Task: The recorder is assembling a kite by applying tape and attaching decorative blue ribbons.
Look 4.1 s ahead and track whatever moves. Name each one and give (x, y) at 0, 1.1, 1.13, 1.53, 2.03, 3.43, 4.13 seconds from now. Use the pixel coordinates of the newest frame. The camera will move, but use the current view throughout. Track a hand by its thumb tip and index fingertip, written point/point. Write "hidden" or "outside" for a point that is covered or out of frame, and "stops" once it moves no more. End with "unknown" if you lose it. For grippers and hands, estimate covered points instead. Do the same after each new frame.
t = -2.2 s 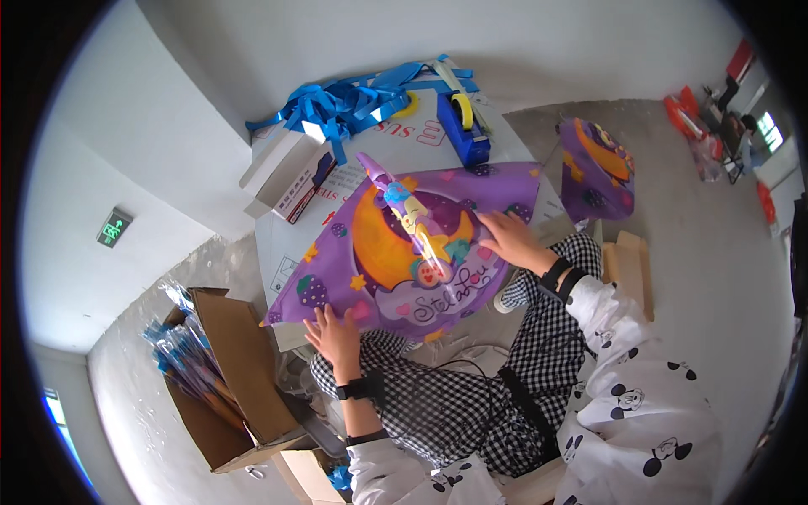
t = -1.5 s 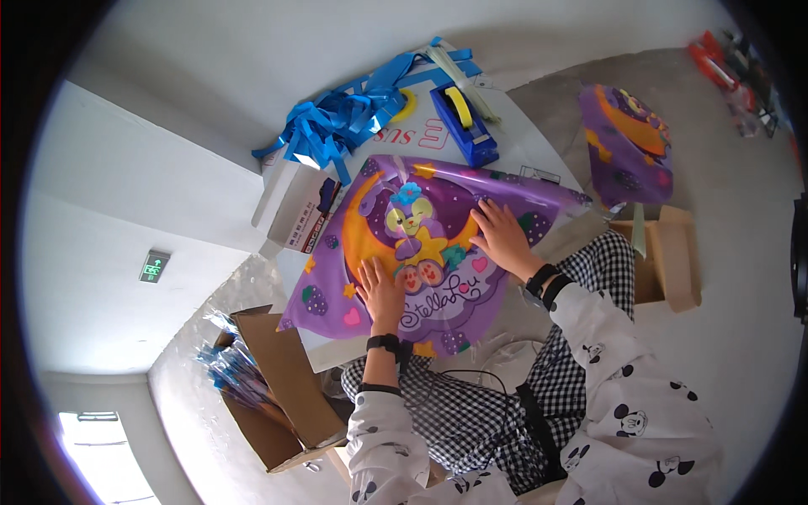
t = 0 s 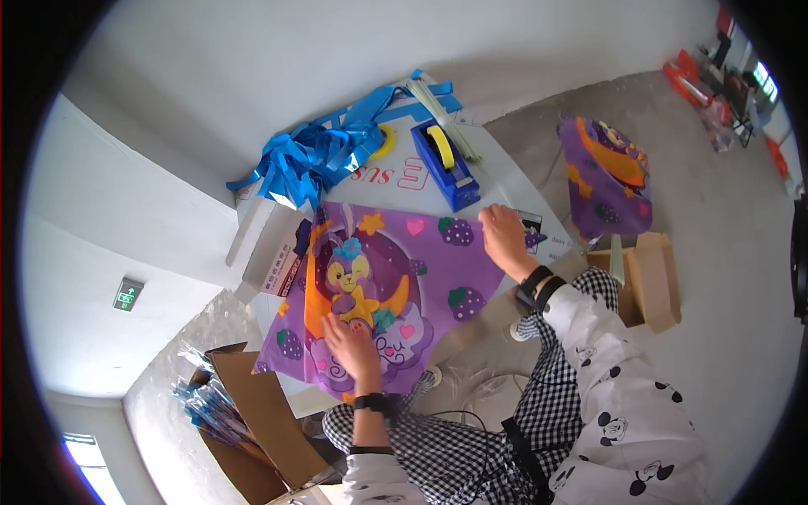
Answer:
blue ribbon: hidden hidden hidden (349, 144) (330, 164) (492, 432) (517, 445)
left hand: (357, 328)/(337, 312) (426, 296)/(406, 282) (426, 295)/(407, 281) unknown
right hand: (487, 225)/(486, 219) (342, 167)/(342, 164) (341, 166)/(342, 163) (356, 151)/(360, 146) (327, 168)/(330, 167) (521, 478)/(522, 471) (518, 479)/(510, 441)

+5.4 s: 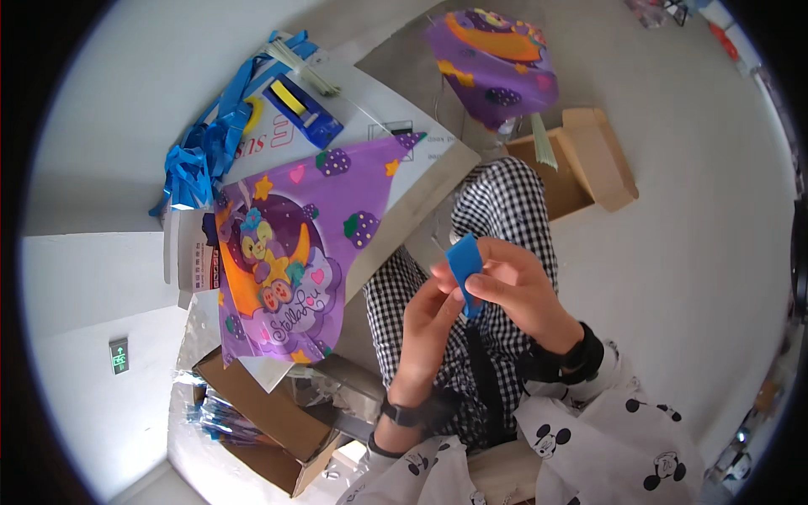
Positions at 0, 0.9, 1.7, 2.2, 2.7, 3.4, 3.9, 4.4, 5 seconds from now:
blue ribbon: (465, 265) (419, 238) (428, 257) (431, 267) (433, 251) (438, 192) (418, 206) stops
left hand: (449, 287)/(458, 278) (401, 244)/(402, 249) (395, 258)/(397, 243) (408, 258)/(399, 232) (397, 235)/(390, 214) (402, 236)/(393, 204) (396, 215)/(396, 204) (403, 227)/(408, 211) (405, 224)/(409, 200)
right hand: (467, 279)/(452, 268) (422, 245)/(422, 237) (438, 264)/(436, 255) (448, 280)/(429, 260) (452, 263)/(445, 256) (444, 193)/(446, 195) (432, 210)/(420, 202) stops

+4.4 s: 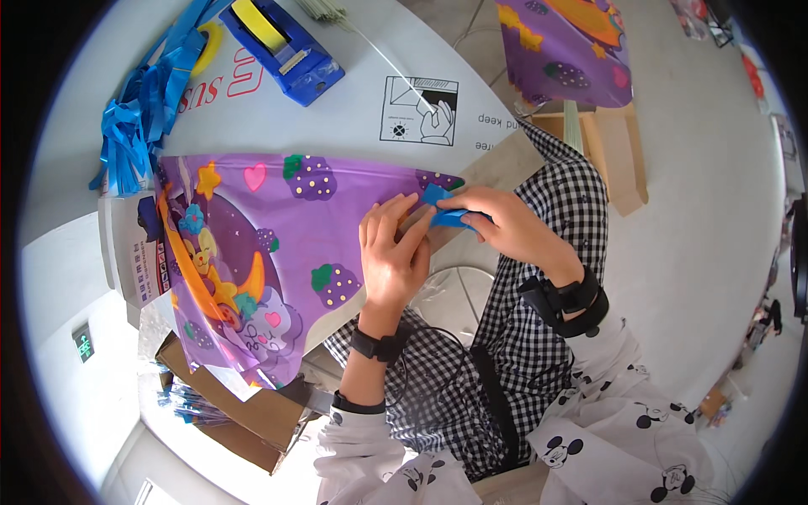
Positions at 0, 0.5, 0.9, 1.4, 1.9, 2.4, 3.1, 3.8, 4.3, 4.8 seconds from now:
piece of clear tape: hidden hidden hidden hidden hidden hidden (292, 68) (293, 70) (384, 160) (426, 172)
left hand: (416, 235)/(427, 215) (418, 230)/(429, 199) (418, 230)/(430, 200) (419, 230)/(429, 201) (339, 183)/(335, 152) (279, 55)/(273, 79) (278, 73)/(282, 78) (295, 73)/(300, 77) (385, 153)/(379, 152) (412, 188)/(424, 158)

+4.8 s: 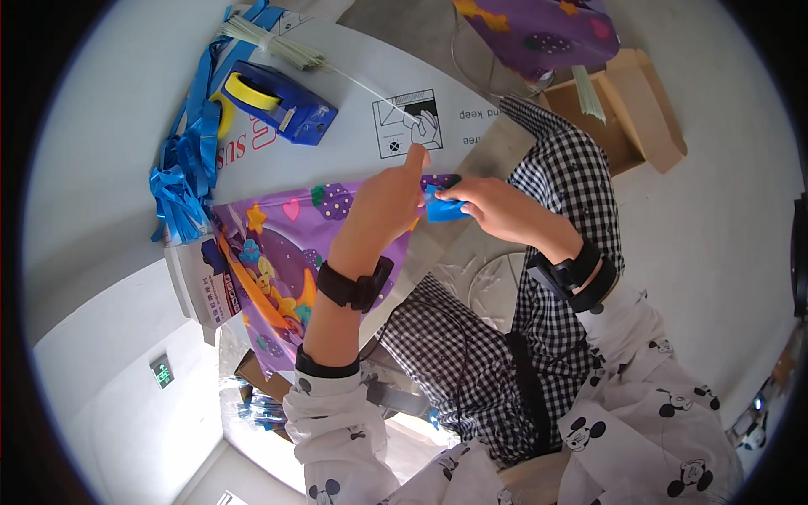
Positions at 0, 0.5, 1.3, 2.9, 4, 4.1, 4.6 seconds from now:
purple cartoon kite: (284, 263) (284, 263) (284, 263) (325, 234) (335, 224) stops
blue ribbon: (442, 207) (441, 207) (440, 204) (634, 248) (453, 206) stops
blue ribbon: hidden hidden hidden hidden (348, 349) (352, 342) (355, 369)
blue ribbon: hidden hidden hidden hidden (367, 355) (367, 356) (374, 373)
left hand: (418, 194)/(420, 166) (420, 184)/(420, 160) (416, 188)/(384, 167) (448, 206)/(407, 181) (333, 328)/(338, 307) (336, 343)/(344, 324) (363, 381)/(363, 378)

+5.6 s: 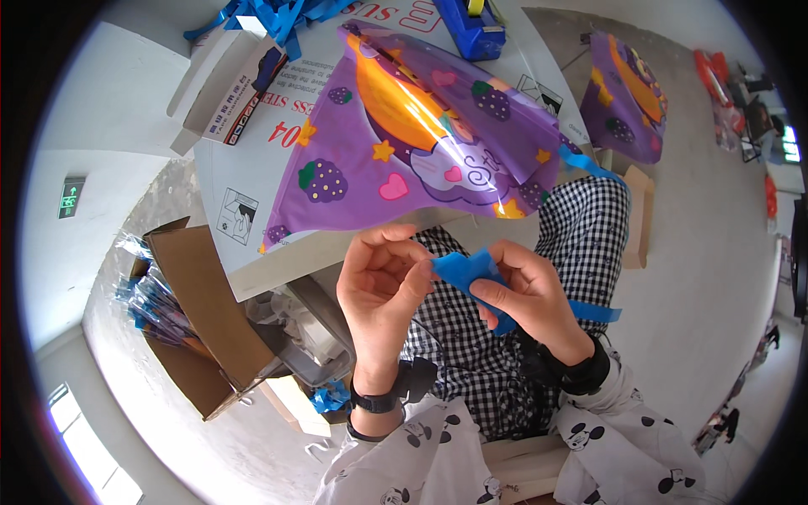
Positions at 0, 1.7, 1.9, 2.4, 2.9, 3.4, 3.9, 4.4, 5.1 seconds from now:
blue ribbon: (454, 269) (474, 284) (467, 287) (474, 288) (476, 267) (467, 276) (349, 326) (265, 386) (302, 344)
blue ribbon: (486, 275) (506, 284) (506, 286) (508, 316) (519, 318) (510, 318) (613, 223) (366, 18) (301, 38)
left hand: (427, 264)/(406, 227) (453, 288)/(452, 280) (450, 293)/(450, 292) (481, 310)/(481, 301) (500, 324)/(495, 311) (457, 284)/(445, 244) (221, 372)/(215, 357) outside (349, 358)/(346, 353)
right hand: (474, 288)/(476, 278) (499, 289)/(494, 272) (496, 294)/(494, 272) (500, 299)/(495, 262) (502, 302)/(484, 280) (515, 297)/(496, 288) (655, 146)/(647, 133) unknown

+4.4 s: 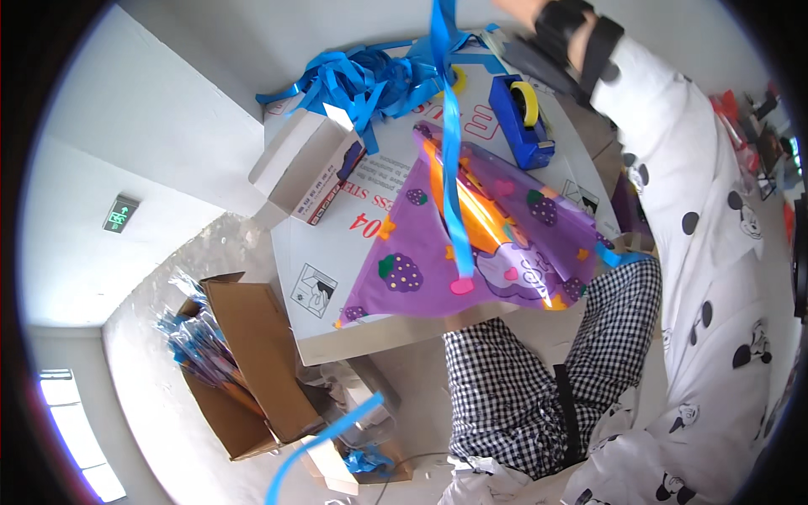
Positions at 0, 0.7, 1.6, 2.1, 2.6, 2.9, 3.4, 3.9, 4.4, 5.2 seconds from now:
blue ribbon: (316, 439) (367, 406) (386, 319) stops
blue ribbon: (449, 139) (378, 133) hidden hidden hidden hidden hidden hidden hidden hidden
left hand: outside (410, 420)/(407, 416) (383, 322)/(377, 325) (387, 322)/(378, 325) (384, 329)/(372, 331) (400, 339)/(389, 321) stops
right hand: outside (397, 145)/(381, 125) (440, 303)/(431, 292) (392, 311)/(387, 300) (393, 310)/(389, 300) (389, 308)/(386, 298) stops

